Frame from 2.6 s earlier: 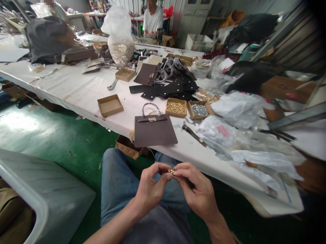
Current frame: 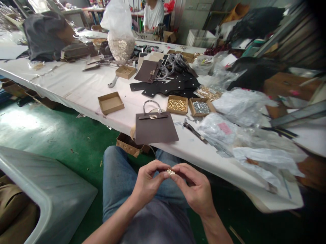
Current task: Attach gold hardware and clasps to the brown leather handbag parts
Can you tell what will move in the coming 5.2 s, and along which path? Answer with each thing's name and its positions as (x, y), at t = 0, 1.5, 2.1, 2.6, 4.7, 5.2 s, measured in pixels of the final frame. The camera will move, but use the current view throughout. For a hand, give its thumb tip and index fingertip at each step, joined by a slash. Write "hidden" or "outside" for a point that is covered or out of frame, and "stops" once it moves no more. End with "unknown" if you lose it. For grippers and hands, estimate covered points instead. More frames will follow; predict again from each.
gold metal clasp: (171, 173) (170, 170) (168, 171) (170, 165) hidden hidden
left hand: (171, 173)/(171, 171) (165, 167)/(168, 174) (163, 167)/(164, 175) (159, 164)/(161, 167) unknown
right hand: (174, 176)/(172, 173) (171, 172)/(168, 169) (169, 172)/(166, 170) (172, 169)/(169, 164) unknown

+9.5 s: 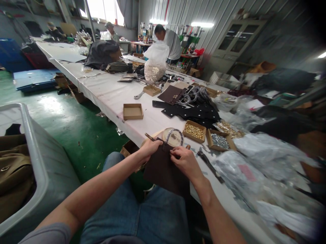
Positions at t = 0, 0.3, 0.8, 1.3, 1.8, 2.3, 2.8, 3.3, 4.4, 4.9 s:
gold metal clasp: hidden hidden (169, 152) (169, 152) (169, 153) (169, 153) (168, 152) (168, 154) (167, 155) (173, 157)
brown leather handbag panel with handle: (166, 166) (166, 166) (165, 168) (165, 169) (164, 169) (164, 169) (163, 168) (164, 171) (163, 172) (166, 168)
right hand: (172, 153)/(170, 157) (171, 153)/(170, 157) (174, 154)/(169, 151) (172, 154)/(169, 156) (171, 155)/(169, 159) (170, 155)/(169, 160) (168, 154)/(169, 161) (171, 159)/(168, 161) (173, 162)/(167, 161) (177, 159)/(188, 147)

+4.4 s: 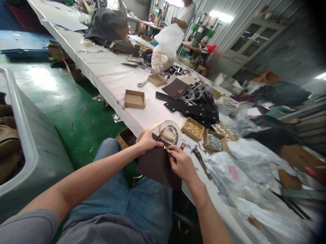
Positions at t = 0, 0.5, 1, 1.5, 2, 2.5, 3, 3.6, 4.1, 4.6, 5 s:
gold metal clasp: (166, 148) (172, 150) (173, 158) (171, 162) hidden hidden hidden hidden hidden hidden (166, 147)
brown leather handbag panel with handle: (159, 163) (164, 159) (167, 161) (167, 165) (172, 169) (170, 172) (171, 164) (172, 164) (175, 162) (169, 161) (168, 161)
left hand: (166, 145)/(161, 141) (169, 145)/(166, 142) (168, 152)/(164, 146) (162, 173)/(164, 158) (160, 161)/(162, 165) (167, 171)/(167, 171) (163, 175)/(172, 173) (164, 173)/(171, 170) (167, 170)/(175, 165) (166, 152)/(167, 152) (168, 148)/(164, 145)
right hand: (171, 155)/(166, 153) (176, 152)/(188, 143) (174, 158)/(174, 155) (174, 161)/(175, 161) (177, 165)/(173, 164) (181, 177)/(174, 170) (186, 188)/(173, 174) (186, 190)/(174, 174) (184, 175)/(175, 171) (176, 153)/(176, 155) (187, 153)/(184, 145)

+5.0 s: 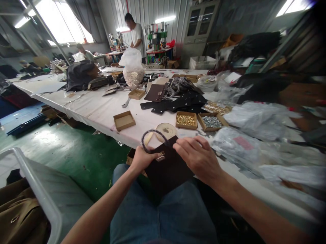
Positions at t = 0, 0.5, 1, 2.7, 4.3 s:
gold metal clasp: (162, 154) (159, 153) (171, 153) (170, 201) hidden
brown leather handbag panel with handle: (168, 167) (175, 163) (182, 159) (185, 205) (171, 170)
left hand: (164, 154)/(161, 153) (163, 152)/(159, 153) (169, 154)/(168, 154) (147, 196)/(157, 195) (168, 178)/(167, 175)
right hand: (179, 151)/(173, 146) (174, 166)/(170, 155) (166, 177)/(169, 158) (209, 223)/(203, 226) unknown

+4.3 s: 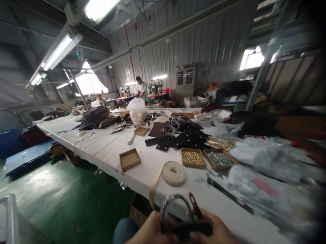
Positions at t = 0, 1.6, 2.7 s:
brown leather handbag panel with handle: (186, 229) (175, 187) (172, 191)
left hand: (184, 243)/(182, 239) (167, 173)/(160, 170) (167, 174)/(163, 172)

